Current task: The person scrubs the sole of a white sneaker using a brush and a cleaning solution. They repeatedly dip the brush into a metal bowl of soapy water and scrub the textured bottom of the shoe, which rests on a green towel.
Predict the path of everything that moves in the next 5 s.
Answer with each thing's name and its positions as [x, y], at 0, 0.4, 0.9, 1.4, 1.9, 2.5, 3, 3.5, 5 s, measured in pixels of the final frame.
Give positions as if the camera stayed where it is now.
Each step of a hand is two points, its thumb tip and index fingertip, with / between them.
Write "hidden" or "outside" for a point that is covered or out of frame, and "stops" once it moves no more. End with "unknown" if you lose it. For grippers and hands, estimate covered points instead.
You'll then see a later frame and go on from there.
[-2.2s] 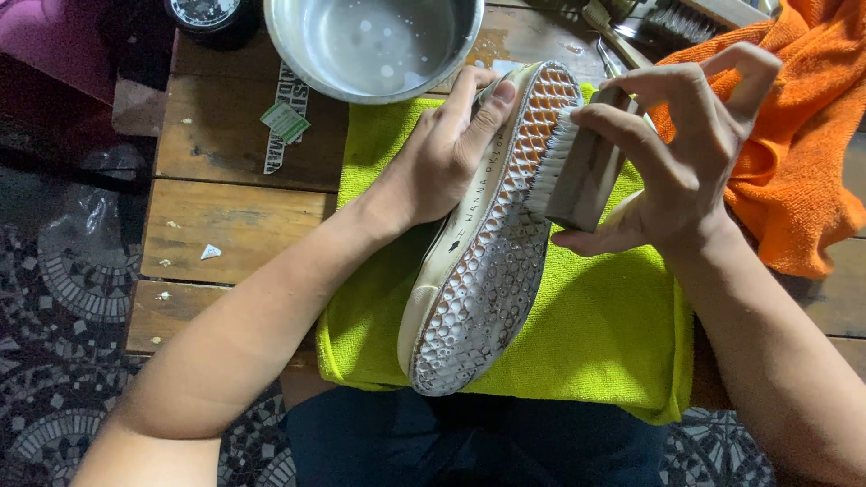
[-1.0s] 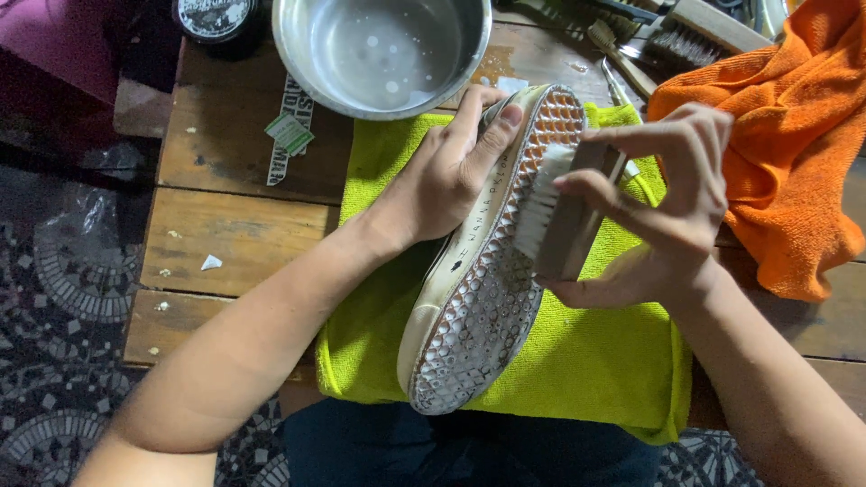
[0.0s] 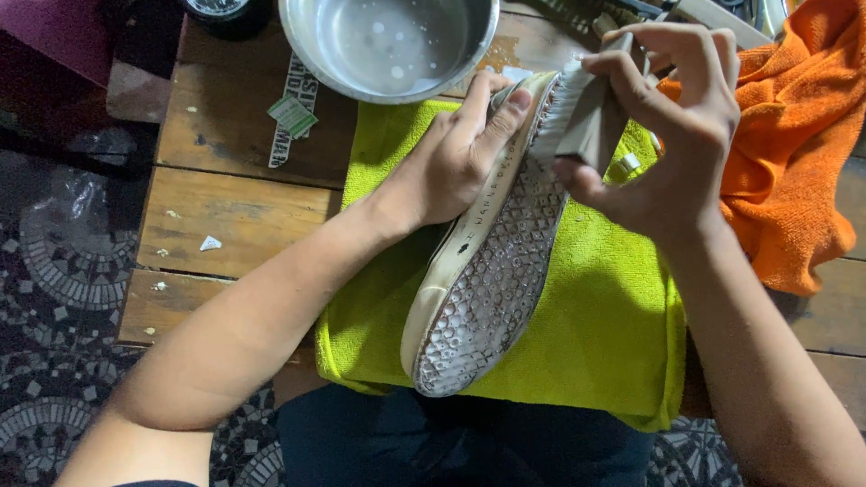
wooden scrub brush with white bristles: [589, 111] [575, 146] [514, 292] [511, 288] [520, 292] [582, 131] [550, 217] [567, 167] [474, 358]
right hand: [552, 160]/[589, 62] [540, 200]/[586, 117] [513, 270]/[543, 274] [523, 258]/[546, 266] [527, 270]/[534, 268] [556, 185]/[581, 100] [532, 244]/[580, 179] [537, 205]/[559, 131] [489, 328]/[471, 299]

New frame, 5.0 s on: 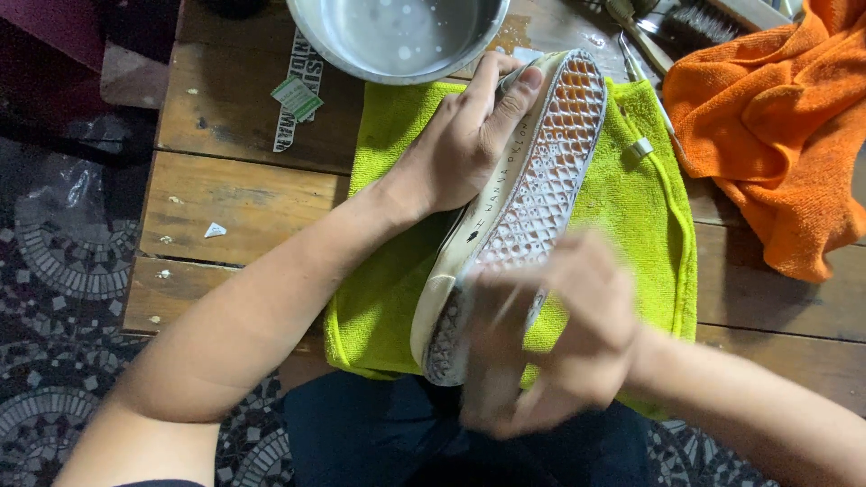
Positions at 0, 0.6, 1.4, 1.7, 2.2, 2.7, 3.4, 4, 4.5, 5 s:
wooden scrub brush with white bristles: [491, 345] [583, 165] [571, 189] [566, 193] [582, 191] [565, 198] [472, 336] [500, 300] [503, 282] [458, 345]
right hand: [508, 314]/[486, 284] [543, 225]/[578, 119] [526, 252]/[591, 139] [530, 249]/[583, 149] [526, 219]/[590, 147] [515, 257]/[592, 162] [480, 334]/[493, 300] [456, 362]/[479, 261] [460, 364]/[474, 254] [454, 342]/[471, 351]

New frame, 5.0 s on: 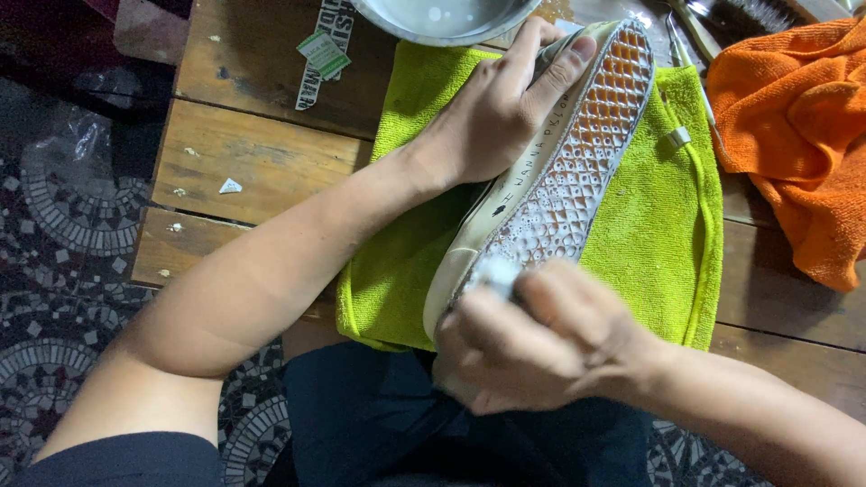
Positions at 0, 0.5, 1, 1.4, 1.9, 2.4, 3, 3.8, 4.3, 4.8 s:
wooden scrub brush with white bristles: [484, 318] [507, 286] [456, 346] [497, 281] [467, 328] [479, 317] [550, 245] [652, 134] [619, 193] [546, 339]
right hand: [481, 314]/[497, 325] [493, 320]/[492, 276] [455, 343]/[463, 314] [471, 376]/[488, 294] [453, 349]/[448, 301] [500, 315]/[492, 282] [512, 272]/[537, 232] [584, 203]/[616, 56] [564, 260]/[592, 152] [558, 346]/[534, 300]

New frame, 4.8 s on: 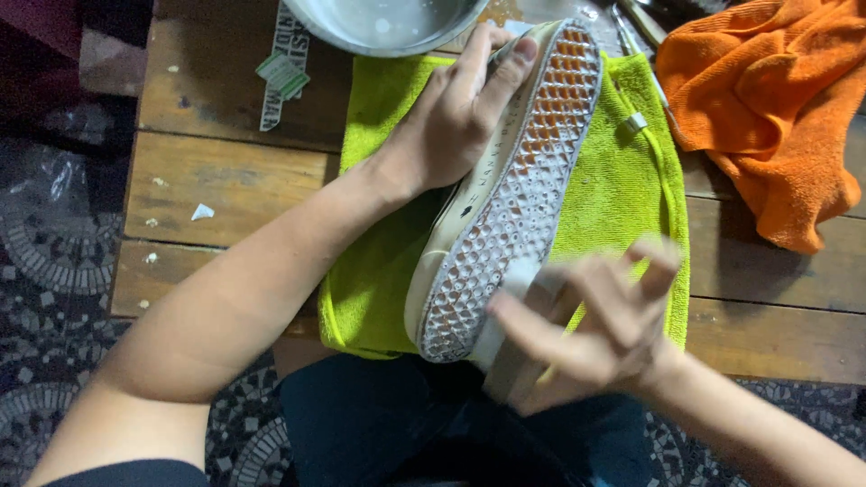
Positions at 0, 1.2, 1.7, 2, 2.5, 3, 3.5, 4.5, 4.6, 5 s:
white sneaker with waffle sole: [505, 195] [498, 168] [499, 197] [492, 199] [480, 203] [500, 207] [487, 200] stops
wooden scrub brush with white bristles: [521, 331] [524, 225] outside outside outside outside outside outside outside outside
left hand: [528, 49]/[523, 68] [532, 30]/[532, 54] [519, 33]/[524, 62] [506, 24]/[511, 55] [466, 14]/[486, 14] [492, 82]/[514, 27] [496, 18]/[488, 13] [487, 11]/outside [487, 15]/[492, 5] [483, 19]/[486, 18]
right hand: [533, 337]/[505, 294] [524, 174]/[493, 178] outside outside [455, 15]/outside outside outside outside outside outside

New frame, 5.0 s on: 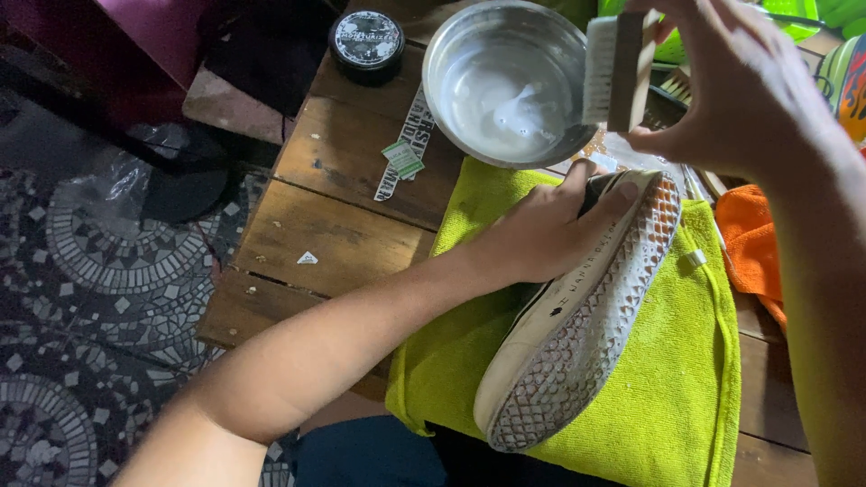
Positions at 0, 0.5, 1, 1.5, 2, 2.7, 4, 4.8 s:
wooden scrub brush with white bristles: [620, 72] [533, 90] [541, 82] [608, 79] [604, 90] [599, 96] [780, 101] [685, 268]
left hand: [632, 188]/[593, 161] [619, 183]/[601, 181] [613, 184]/[595, 169] [625, 190]/[586, 167] [622, 184]/[594, 157] [624, 185]/[589, 143] [647, 191]/[613, 169] [634, 211]/[643, 175]
right hand: [632, 137]/[643, 28] [567, 139]/[507, 34] [559, 146]/[511, 28] [620, 134]/[625, 21] [632, 132]/[612, 37] [629, 133]/[603, 48] [716, 165]/[853, 59] [667, 323]/[719, 216]

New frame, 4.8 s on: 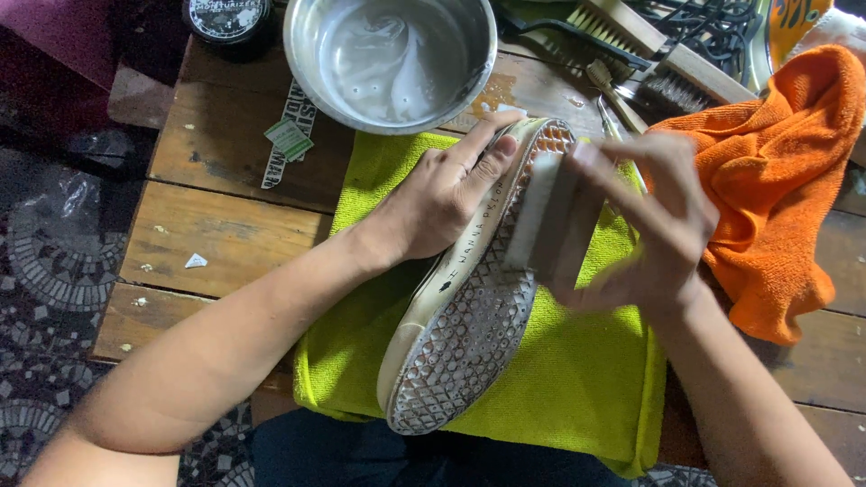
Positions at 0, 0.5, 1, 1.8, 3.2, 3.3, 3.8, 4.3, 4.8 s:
wooden scrub brush with white bristles: [558, 219] [559, 173] [534, 249] [551, 213] [520, 297] [538, 258] [544, 223] [544, 221] [534, 240]
left hand: [508, 162]/[521, 119] [510, 143]/[528, 117] [509, 150]/[526, 122] [506, 151]/[524, 128] [507, 154]/[526, 138] [507, 153]/[524, 139] [507, 163]/[521, 129] [504, 148]/[523, 133] [502, 146]/[525, 135]
right hand: [547, 281]/[584, 156] [540, 248]/[583, 117] [517, 253]/[561, 174] [545, 256]/[576, 166] [534, 360]/[554, 237] [518, 316]/[550, 211] [508, 287]/[571, 188] [503, 275]/[556, 205] [502, 279]/[542, 220]

